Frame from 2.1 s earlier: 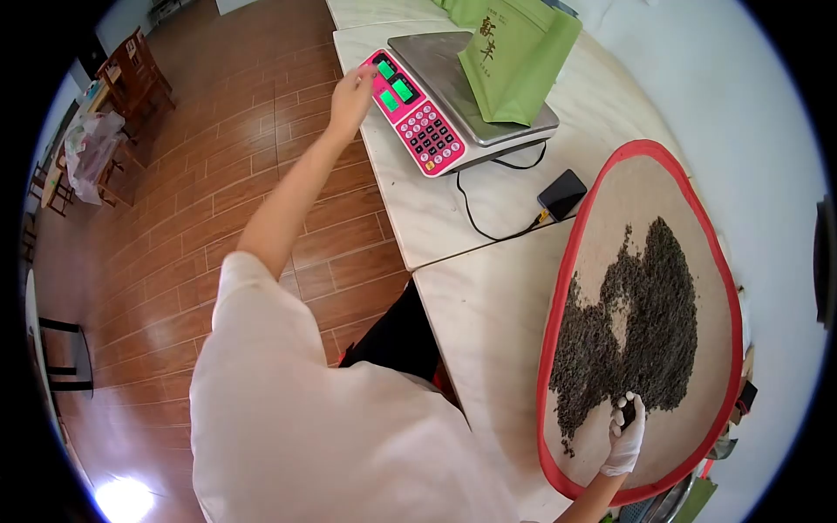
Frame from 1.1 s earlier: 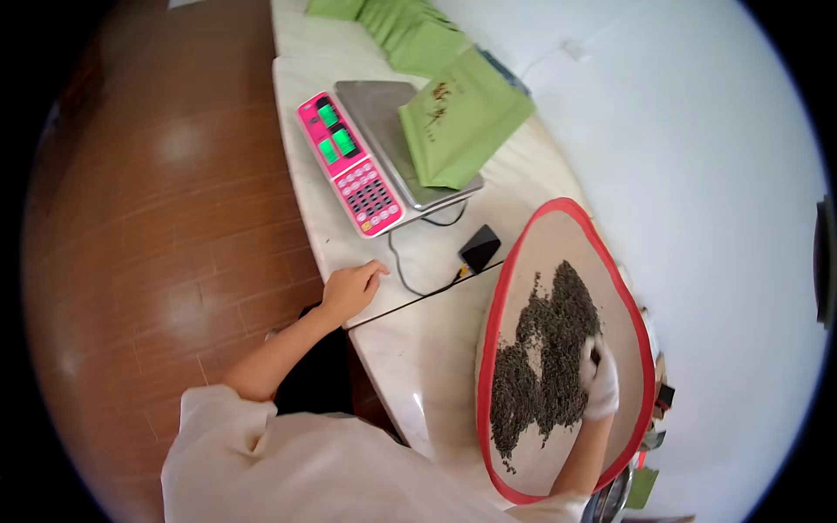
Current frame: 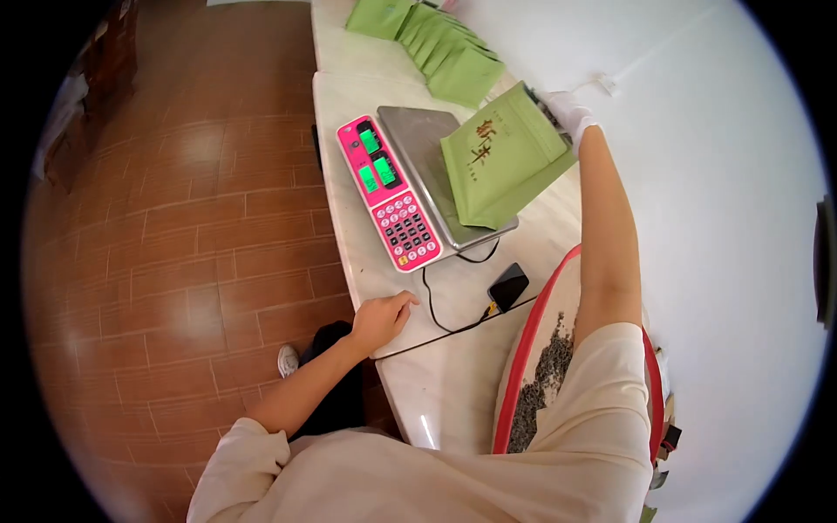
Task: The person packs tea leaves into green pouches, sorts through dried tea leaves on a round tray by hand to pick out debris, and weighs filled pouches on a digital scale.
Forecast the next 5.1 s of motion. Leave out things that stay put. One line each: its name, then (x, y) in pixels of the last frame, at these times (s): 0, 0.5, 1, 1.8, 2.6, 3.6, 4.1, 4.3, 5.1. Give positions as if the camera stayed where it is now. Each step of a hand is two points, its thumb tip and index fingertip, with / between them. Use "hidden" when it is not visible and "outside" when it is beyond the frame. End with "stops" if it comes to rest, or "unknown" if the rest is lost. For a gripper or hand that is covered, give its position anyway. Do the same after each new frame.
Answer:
handful of dried tea leaves: hidden hidden hidden hidden (537, 435) (615, 350) (575, 106) hidden hidden
right hand: (531, 87)/(531, 110) (542, 78)/(533, 99) (599, 92)/(594, 101) (527, 471)/(521, 469) (545, 427)/(555, 417) (609, 334)/(608, 326) (571, 76)/(563, 100) (546, 80)/(533, 103) (607, 97)/(584, 99)

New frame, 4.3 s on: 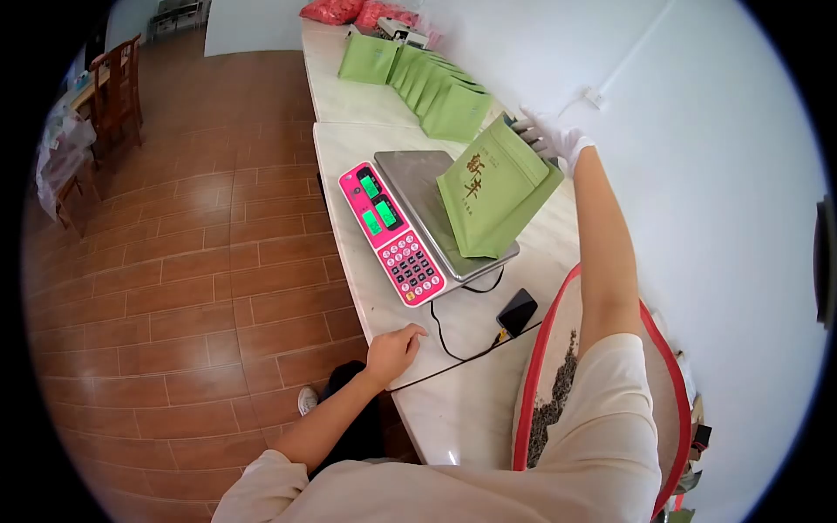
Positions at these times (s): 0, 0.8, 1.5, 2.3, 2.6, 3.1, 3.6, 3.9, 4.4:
left hand: (416, 337)/(421, 334) (415, 337)/(420, 334) (419, 339)/(426, 337) (421, 346)/(429, 344) (414, 350)/(420, 351) (224, 308)/(224, 318) (308, 289)/(308, 298) (301, 275)/(298, 285) (316, 247)/(315, 255)
right hand: (524, 107)/(516, 131) (581, 112)/(561, 119) (536, 482)/(562, 467) (561, 451)/(559, 446) (551, 442)/(560, 443) (562, 449)/(561, 443) (535, 445)/(548, 447) (555, 448)/(557, 448) (591, 422)/(590, 416)

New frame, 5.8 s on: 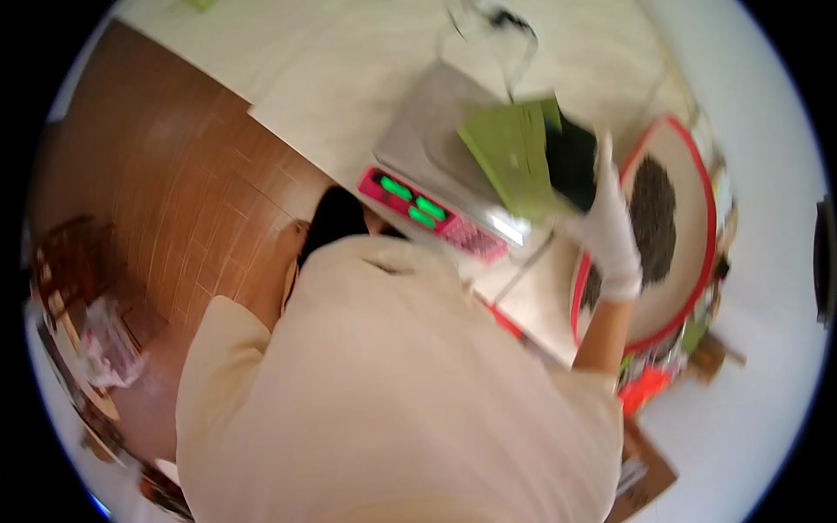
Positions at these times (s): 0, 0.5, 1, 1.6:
green tea pouch: (527, 157) (421, 56) outside outside
left hand: (305, 222)/(306, 226) (259, 159)/(263, 161) (199, 188)/(204, 188) (172, 58)/(179, 55)
right hand: (553, 207)/(601, 137) (432, 7)/(443, 12) outside (268, 14)/(277, 3)

